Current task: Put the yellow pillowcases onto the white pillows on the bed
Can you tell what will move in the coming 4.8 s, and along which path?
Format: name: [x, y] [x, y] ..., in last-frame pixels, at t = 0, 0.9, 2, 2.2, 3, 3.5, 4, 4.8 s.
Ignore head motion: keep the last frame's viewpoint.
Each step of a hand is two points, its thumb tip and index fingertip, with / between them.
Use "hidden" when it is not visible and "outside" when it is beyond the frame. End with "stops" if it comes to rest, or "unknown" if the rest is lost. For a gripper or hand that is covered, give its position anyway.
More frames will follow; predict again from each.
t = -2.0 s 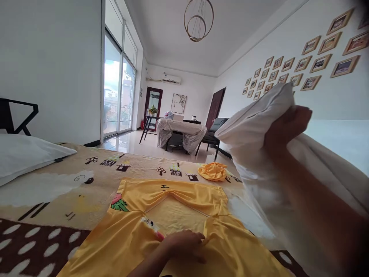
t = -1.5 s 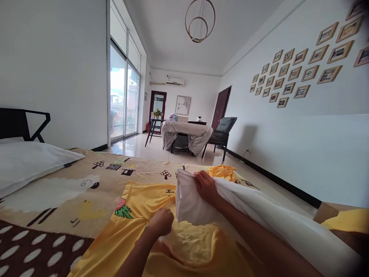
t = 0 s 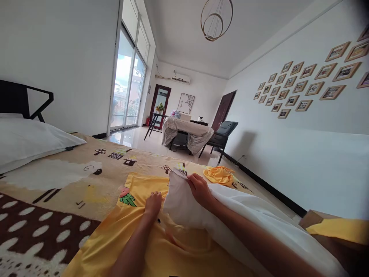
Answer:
white pillow: [251, 222] [239, 218] [245, 225] [247, 226] [263, 237] [257, 226] [260, 228] [265, 232]
yellow printed pillowcase: [155, 235] [149, 225] [157, 229] [156, 230] [158, 236] [159, 241] [165, 244] [169, 246]
left hand: [163, 199]/[161, 198] [162, 184]/[162, 188] [168, 185]/[169, 187] [165, 187]/[167, 186] unknown
right hand: [187, 179]/[185, 181] [171, 200]/[170, 203] [174, 193]/[171, 193] [176, 203]/[170, 197] [193, 190]/[190, 187] [190, 186]/[188, 181] unknown

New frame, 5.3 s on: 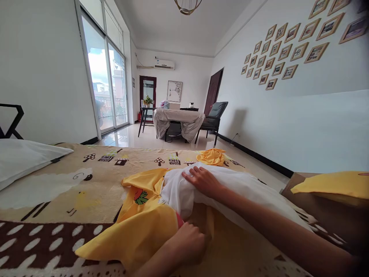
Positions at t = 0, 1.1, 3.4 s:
white pillow: [239, 196] [231, 204] [234, 191]
yellow printed pillowcase: [153, 227] [147, 218] [153, 194]
left hand: [201, 246]/[203, 248] [162, 190]/[162, 185] [189, 175]/[190, 173]
right hand: [192, 179]/[183, 174] [176, 187]/[175, 184] [190, 182]/[187, 184]

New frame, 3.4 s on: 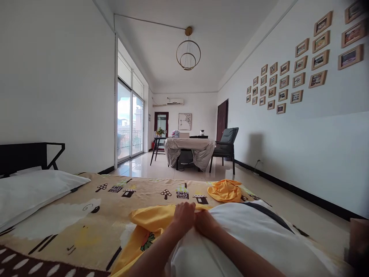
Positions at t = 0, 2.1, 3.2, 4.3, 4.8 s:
white pillow: [251, 242] outside [227, 270] [236, 241] [236, 241]
yellow printed pillowcase: [151, 235] hidden [143, 261] [164, 253] [168, 231]
right hand: [194, 223]/[191, 225] outside [163, 253]/[167, 260] [183, 218]/[183, 219] [172, 221]/[171, 228]

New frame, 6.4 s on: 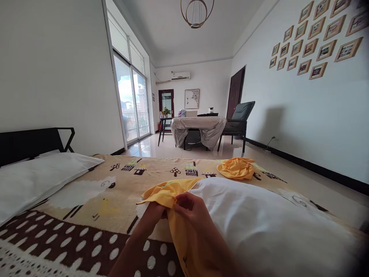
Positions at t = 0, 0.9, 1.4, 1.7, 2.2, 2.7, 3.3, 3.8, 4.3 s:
left hand: [172, 203]/[171, 201] [166, 214]/[168, 209] [174, 225]/[179, 212] [175, 210]/[173, 221] [177, 209]/[172, 211] [169, 200]/[165, 203] [173, 210]/[172, 208] [172, 221]/[171, 220] unknown
right hand: [173, 206]/[174, 200] [175, 220]/[173, 223] [173, 212]/[173, 217] [177, 201]/[174, 207] [173, 203]/[177, 207] [170, 214]/[176, 218] [183, 214]/[181, 222] [177, 205]/[179, 211] [176, 202]/[179, 208]

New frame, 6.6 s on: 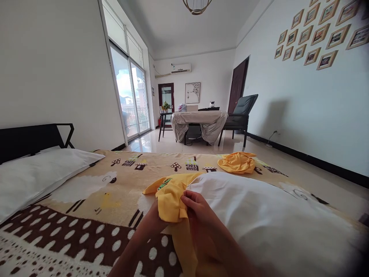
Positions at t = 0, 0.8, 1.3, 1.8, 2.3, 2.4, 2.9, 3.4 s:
left hand: [178, 215]/[177, 198] [167, 192]/[166, 192] [167, 190]/[167, 190] [183, 201]/[179, 205] [181, 209]/[178, 203] [180, 200]/[179, 204] [177, 195]/[176, 201] [180, 198]/[179, 205]
right hand: [180, 197]/[183, 202] [171, 212]/[174, 215] [182, 234]/[187, 241] [175, 201]/[176, 208] [179, 196]/[181, 201] [178, 198]/[180, 203] [176, 196]/[176, 205] [185, 198]/[184, 203]

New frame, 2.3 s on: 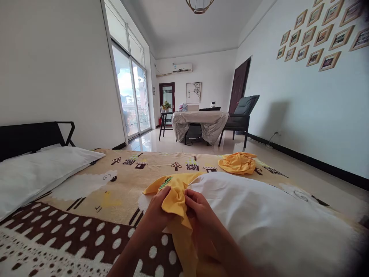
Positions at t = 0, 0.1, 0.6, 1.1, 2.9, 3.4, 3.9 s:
white pillow: [265, 222] [265, 222] [265, 222] [265, 222] hidden [267, 211] [276, 240]
yellow printed pillowcase: [179, 209] [179, 209] [178, 212] [179, 212] hidden [192, 214] [182, 234]
left hand: [182, 208]/[179, 202] [181, 199]/[180, 203] [178, 194]/[177, 200] [181, 198]/[180, 204] unknown

